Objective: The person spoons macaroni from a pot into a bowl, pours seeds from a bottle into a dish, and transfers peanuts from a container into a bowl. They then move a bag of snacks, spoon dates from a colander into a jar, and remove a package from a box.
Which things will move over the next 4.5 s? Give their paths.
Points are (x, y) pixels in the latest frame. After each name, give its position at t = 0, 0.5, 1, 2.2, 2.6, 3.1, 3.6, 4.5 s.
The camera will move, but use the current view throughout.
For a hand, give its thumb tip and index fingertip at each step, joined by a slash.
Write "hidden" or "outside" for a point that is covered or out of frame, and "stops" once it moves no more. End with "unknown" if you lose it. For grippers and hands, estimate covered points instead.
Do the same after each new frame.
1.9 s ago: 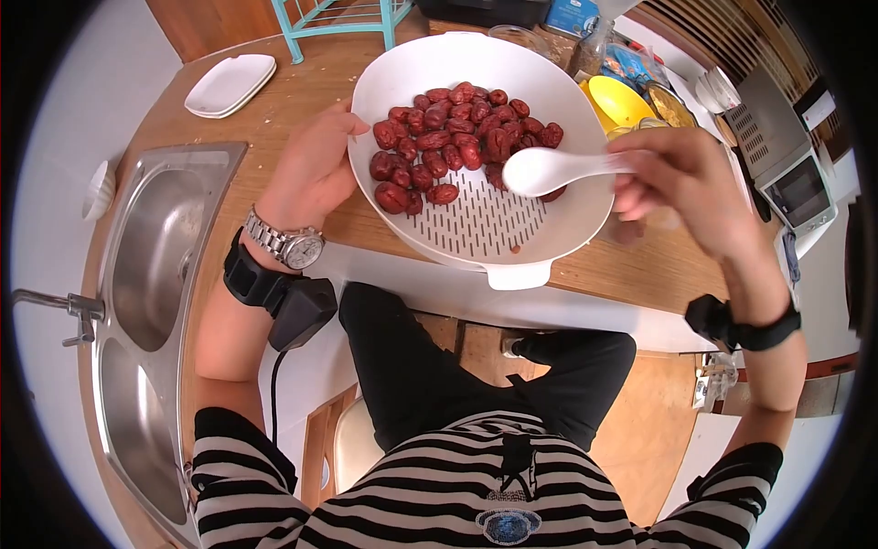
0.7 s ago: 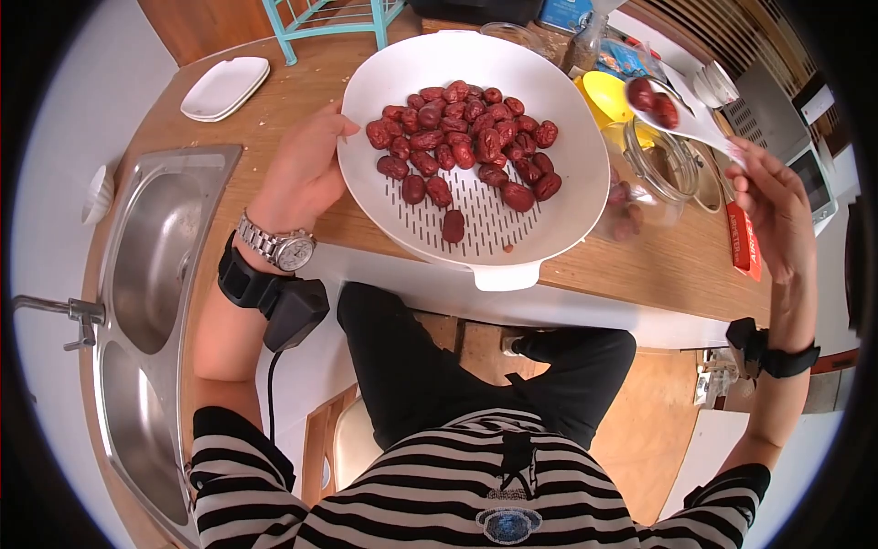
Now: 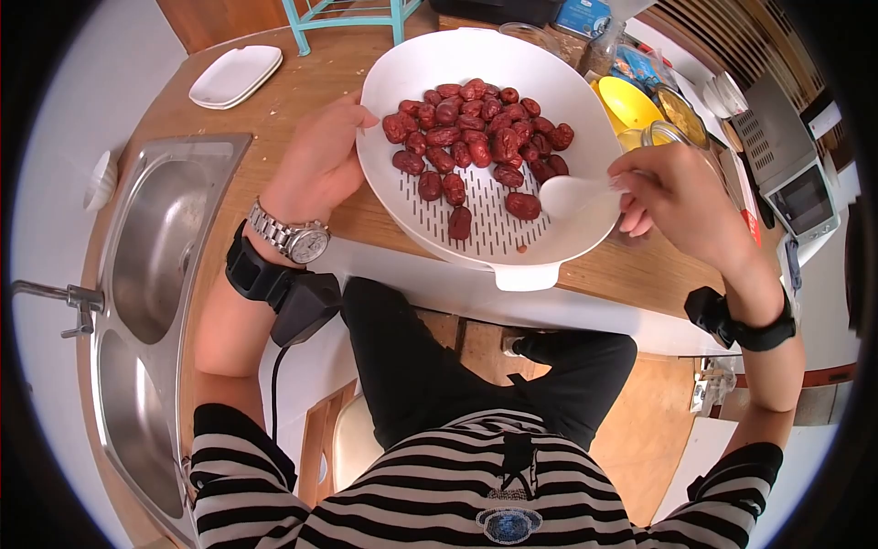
white soup spoon: (584, 194) (445, 186) (595, 126) (468, 172) (462, 150) (715, 149) (617, 171) (445, 171)
red date: hidden (401, 188) (561, 112) hidden hidden hidden hidden hidden
spoonful of red dates: hidden hidden hidden (436, 173) (424, 138) (696, 129) hidden hidden
right hand: (632, 172)/(618, 175) (506, 165)/(491, 174) (701, 147)/(668, 135) (497, 159)/(485, 168) (540, 139)/(517, 141) (776, 190)/(759, 170) (691, 172)/(669, 164) (507, 152)/(490, 160)

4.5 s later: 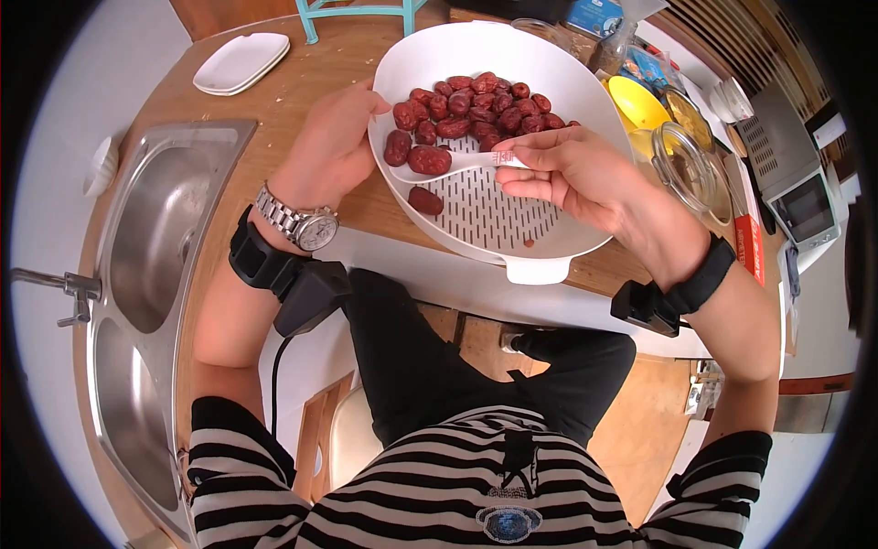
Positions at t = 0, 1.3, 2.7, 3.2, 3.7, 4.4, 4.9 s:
white soup spoon: (457, 162) (592, 188) (737, 156) (579, 196) (478, 133) (468, 130) (718, 135)
spoonful of red dates: hidden hidden hidden hidden (449, 131) (428, 116) (696, 105)
right hand: (520, 144)/(502, 152) (647, 163)/(630, 164) (791, 197)/(778, 175) (637, 163)/(622, 170) (520, 120)/(508, 126) (530, 129)/(513, 135) (774, 184)/(755, 165)

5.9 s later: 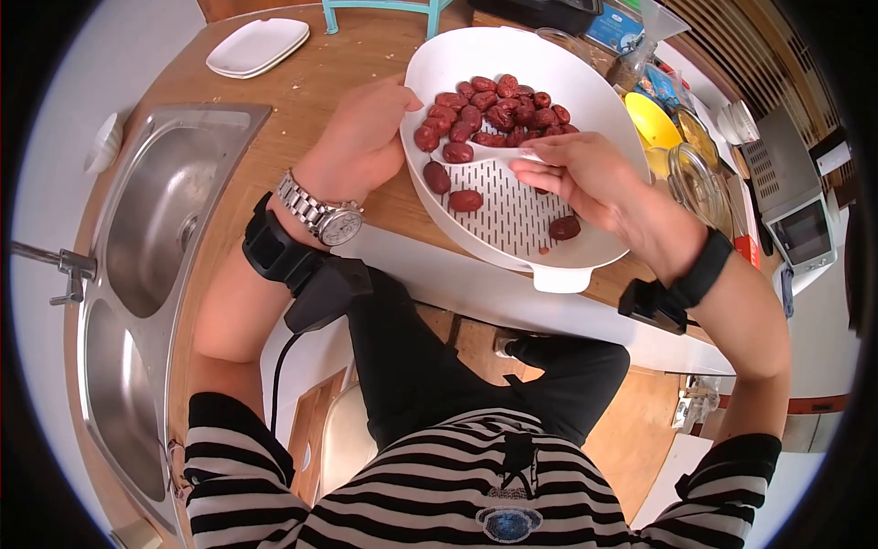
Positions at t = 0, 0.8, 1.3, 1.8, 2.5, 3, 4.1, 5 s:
white soup spoon: (484, 152) (503, 129) (730, 152) (721, 155) (485, 115) (478, 99) (735, 143) (514, 201)
spoonful of red dates: (458, 143) (463, 109) (710, 123) hidden hidden hidden hidden hidden
spoonful of red dates: hidden hidden hidden hidden (449, 108) (447, 83) hidden hidden
right hand: (540, 143)/(525, 149) (577, 139)/(555, 140) (787, 202)/(768, 179) (787, 198)/(772, 175) (529, 103)/(517, 108) (528, 104)/(514, 103) (796, 195)/(785, 171) (610, 188)/(578, 190)

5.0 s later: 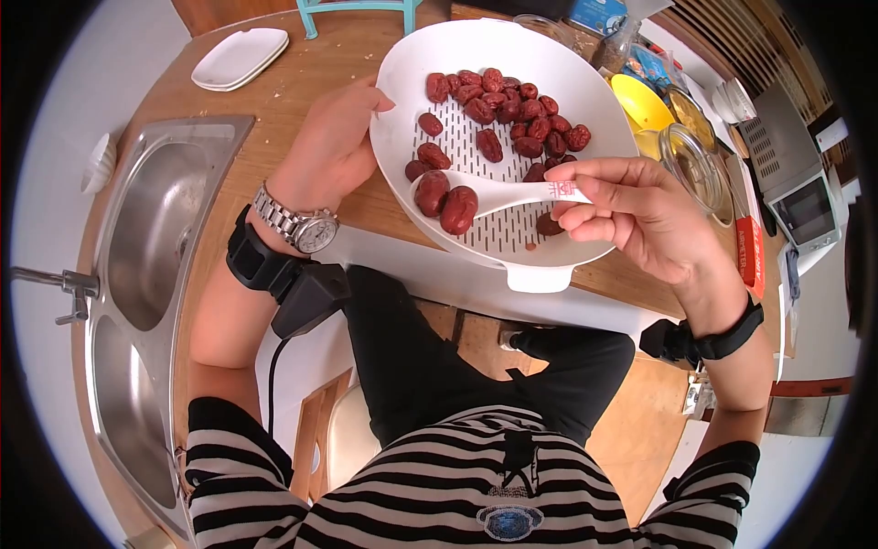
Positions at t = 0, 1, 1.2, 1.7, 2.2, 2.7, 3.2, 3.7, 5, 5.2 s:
white soup spoon: (490, 196) (674, 113) (532, 130) (482, 207) (557, 179) (748, 152) (611, 171) (505, 225) (595, 166) (542, 199)
red date: hidden (434, 158) (434, 158) (443, 217) (509, 172) hidden hidden hidden hidden hidden
red date: hidden hidden hidden hidden hidden (515, 222) (515, 222) (466, 238) hidden hidden
right hand: (590, 176)/(557, 180) (745, 155)/(727, 130) (596, 123)/(576, 119) (549, 196)/(528, 197) (660, 186)/(628, 177) (791, 209)/(785, 182) (657, 202)/(639, 169) (581, 211)/(555, 211) (668, 214)/(656, 194) (594, 207)/(580, 195)

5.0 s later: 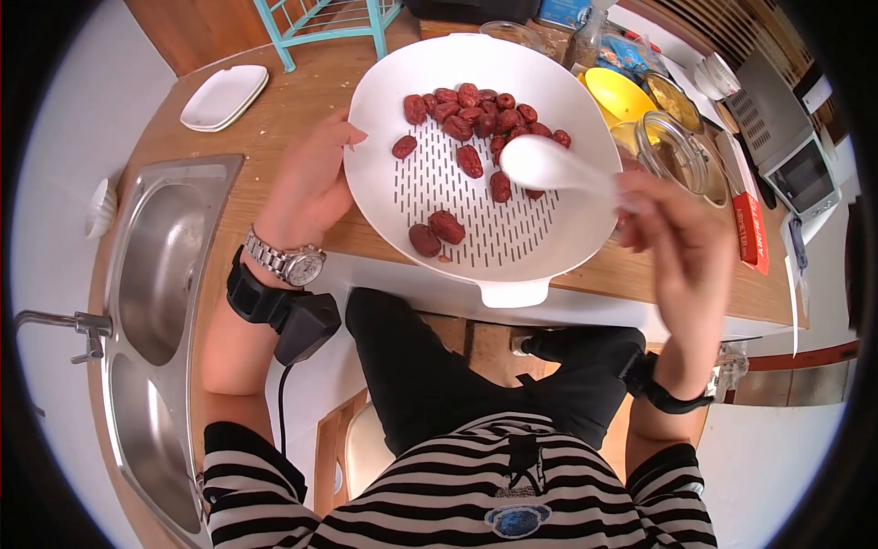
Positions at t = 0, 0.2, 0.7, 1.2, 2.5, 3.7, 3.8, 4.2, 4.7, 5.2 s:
white soup spoon: (560, 169) (512, 209) (448, 218) (473, 162) (554, 167) (485, 98) (530, 85) (718, 146) (642, 157) (485, 156)
spoonful of red dates: (436, 233) (436, 233) (406, 223) (420, 148) hidden hidden hidden hidden hidden hidden
spoonful of red dates: hidden hidden hidden hidden hidden (454, 84) (495, 67) (693, 121) hidden hidden
right hand: (642, 207)/(626, 188) (565, 210)/(551, 200) (515, 218)/(490, 206) (576, 172)/(545, 159) (591, 144)/(587, 146) (557, 97)/(537, 95) (612, 94)/(587, 88) (770, 185)/(755, 164) (719, 202)/(709, 179) (538, 128)/(529, 137)

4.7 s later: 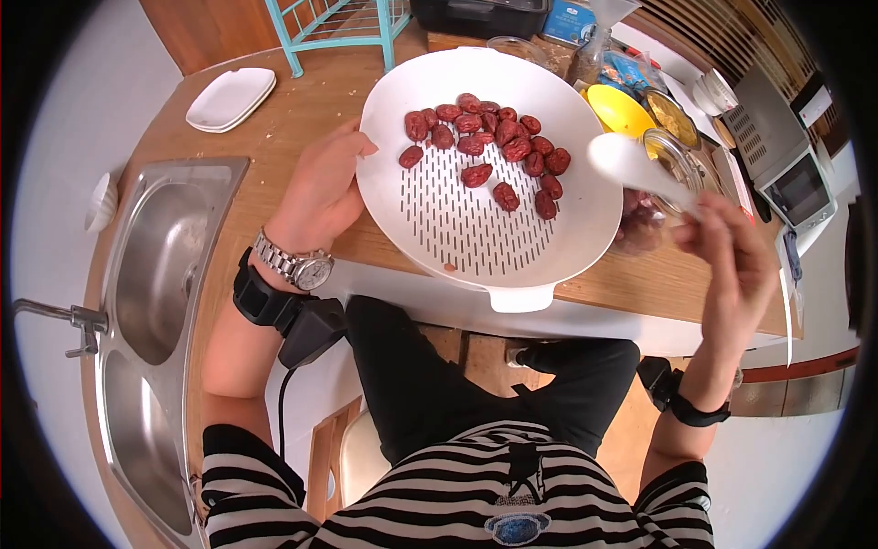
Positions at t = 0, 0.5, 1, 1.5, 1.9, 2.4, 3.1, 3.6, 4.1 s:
white soup spoon: (642, 173) (491, 169) (440, 143) (555, 89) (694, 177) (621, 176) (445, 133) (436, 117) (659, 143)
spoonful of red dates: hidden (457, 164) (414, 135) (526, 66) (690, 152) hidden hidden hidden hidden
spoonful of red dates: hidden hidden hidden hidden hidden hidden (415, 125) (403, 103) (641, 113)
right hand: (714, 215)/(705, 193) (543, 143)/(534, 152) (487, 131)/(475, 131) (651, 122)/(628, 108) (756, 230)/(742, 211) (723, 215)/(702, 194) (481, 129)/(475, 127) (491, 122)/(474, 116) (722, 200)/(702, 171)

